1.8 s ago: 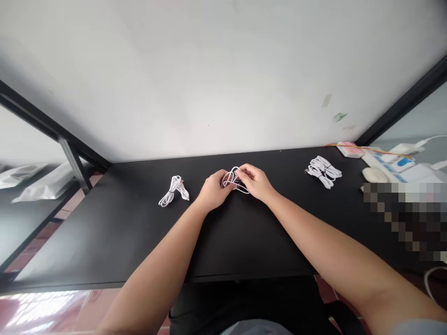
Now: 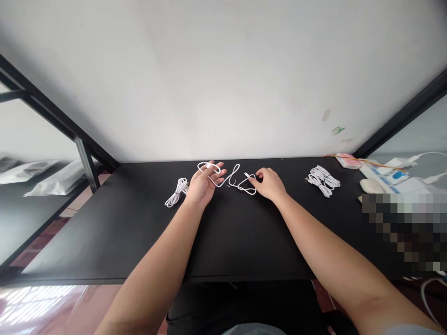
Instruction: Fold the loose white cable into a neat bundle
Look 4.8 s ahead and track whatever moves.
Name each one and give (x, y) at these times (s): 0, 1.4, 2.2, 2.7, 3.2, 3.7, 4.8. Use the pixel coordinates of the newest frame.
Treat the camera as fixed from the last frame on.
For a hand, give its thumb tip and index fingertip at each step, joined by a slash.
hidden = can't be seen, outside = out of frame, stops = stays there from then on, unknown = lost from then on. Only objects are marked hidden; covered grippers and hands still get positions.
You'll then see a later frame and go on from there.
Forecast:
white cable: (229, 179) (237, 184) (239, 180) (242, 185) (240, 187) (241, 190) (241, 191)
left hand: (215, 166)/(214, 163) (226, 168)/(234, 173) (232, 176)/(234, 166) (234, 178)/(236, 172) (233, 176)/(236, 171) (230, 171)/(235, 176) (236, 181)/(243, 181)
right hand: (251, 178)/(256, 177) (252, 179)/(253, 181) (253, 172)/(251, 171) (254, 174)/(251, 177) (249, 178)/(252, 179) (247, 173)/(246, 173) (251, 185)/(254, 183)

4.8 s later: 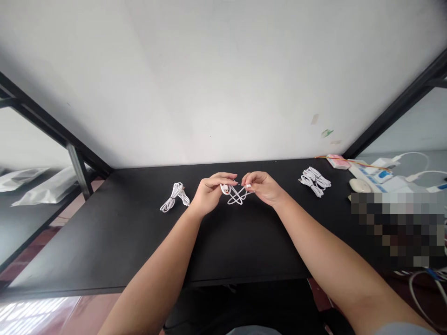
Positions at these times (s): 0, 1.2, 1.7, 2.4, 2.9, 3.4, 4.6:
white cable: (235, 194) (236, 199) (237, 196) (227, 202) (230, 202) (225, 212) (233, 207)
left hand: (230, 184)/(237, 184) (211, 179)/(206, 180) (140, 218)/(139, 200) (124, 170)/(120, 193) (200, 170)/(195, 186) (207, 181)/(199, 192) (205, 177)/(212, 178)
right hand: (245, 188)/(248, 186) (264, 161)/(259, 166) unknown

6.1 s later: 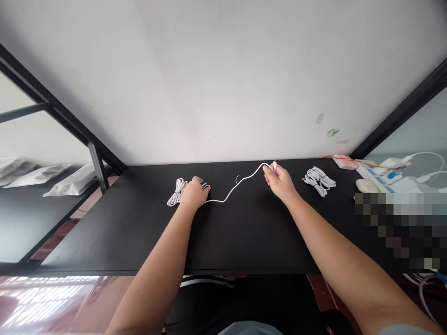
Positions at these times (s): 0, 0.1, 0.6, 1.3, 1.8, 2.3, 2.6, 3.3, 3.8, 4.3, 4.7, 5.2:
white cable: (232, 190) (233, 191) (242, 187) (249, 173) (226, 185) (229, 188) (231, 188) (239, 192) (237, 192) (238, 188) (239, 188) (242, 189)
left hand: (208, 187)/(204, 183) (209, 190)/(206, 187) (216, 191)/(214, 191) (234, 193)/(220, 200) (227, 181)/(223, 179) (243, 193)/(226, 187) (246, 191)/(237, 189) (240, 198)/(238, 201) (244, 195)/(236, 200) (246, 192)/(242, 196) (242, 193)/(234, 203) (245, 194)/(239, 205)
right hand: (264, 167)/(270, 179) (265, 166)/(271, 179) (280, 159)/(275, 171) (294, 153)/(285, 163) (247, 181)/(247, 192) (236, 189)/(238, 198) (236, 196)/(236, 201) (232, 195)/(239, 194) (239, 183)/(236, 186) (244, 175)/(238, 182) (236, 190)/(237, 190) (239, 187)/(243, 190)

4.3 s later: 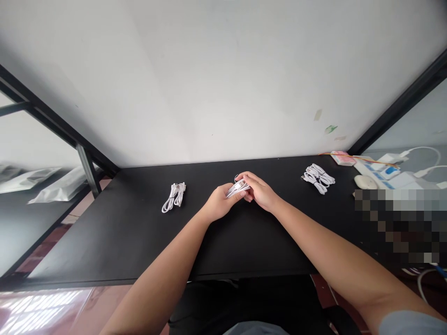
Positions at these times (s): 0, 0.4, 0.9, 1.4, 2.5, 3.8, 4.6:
white cable: (237, 188) (238, 189) (242, 190) (245, 189) (219, 174) (223, 172) (227, 175)
thin twist tie: (235, 178) (235, 178) (235, 178) (235, 178) (232, 183) (225, 178) (223, 178)
left hand: (245, 193)/(241, 197) (241, 193)/(233, 204) (245, 195)/(239, 206) (245, 194)/(236, 207) (219, 176)/(219, 189) (221, 172)/(223, 189) (219, 172)/(227, 191)
right hand: (244, 175)/(237, 182) (236, 191)/(236, 190) (239, 187)/(243, 190) (240, 184)/(246, 188) (238, 179)/(238, 180) (232, 182)/(229, 181) (231, 180)/(228, 180)

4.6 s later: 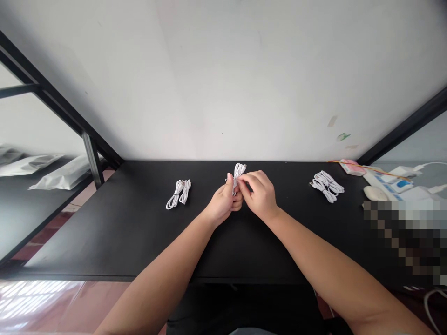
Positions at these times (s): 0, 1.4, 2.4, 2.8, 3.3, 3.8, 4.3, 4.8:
left hand: (230, 172)/(236, 192) (233, 174)/(228, 195) (239, 181)/(240, 181) (243, 184)/(243, 189) (239, 192)/(240, 192) (239, 186)/(241, 184) (240, 182)/(242, 183) (240, 184)/(245, 179)
right hand: (242, 182)/(238, 182) (239, 185)/(241, 190) (240, 186)/(242, 190) (242, 187)/(241, 190) (241, 194)/(236, 194) (238, 190)/(236, 186) (239, 187)/(237, 188) (243, 187)/(243, 191)

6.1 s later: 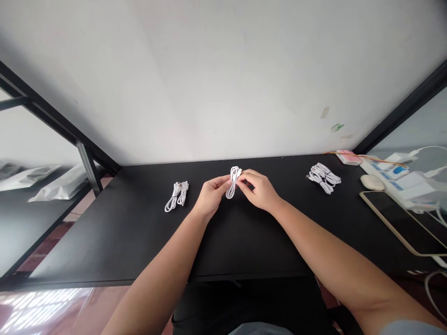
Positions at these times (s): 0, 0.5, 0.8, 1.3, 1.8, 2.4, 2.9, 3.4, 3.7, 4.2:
left hand: (233, 182)/(235, 176) (231, 180)/(234, 176) (231, 181)/(235, 179) (233, 181)/(235, 181) (236, 182)/(235, 183) (236, 182)/(233, 181) (235, 182)/(235, 185) stops

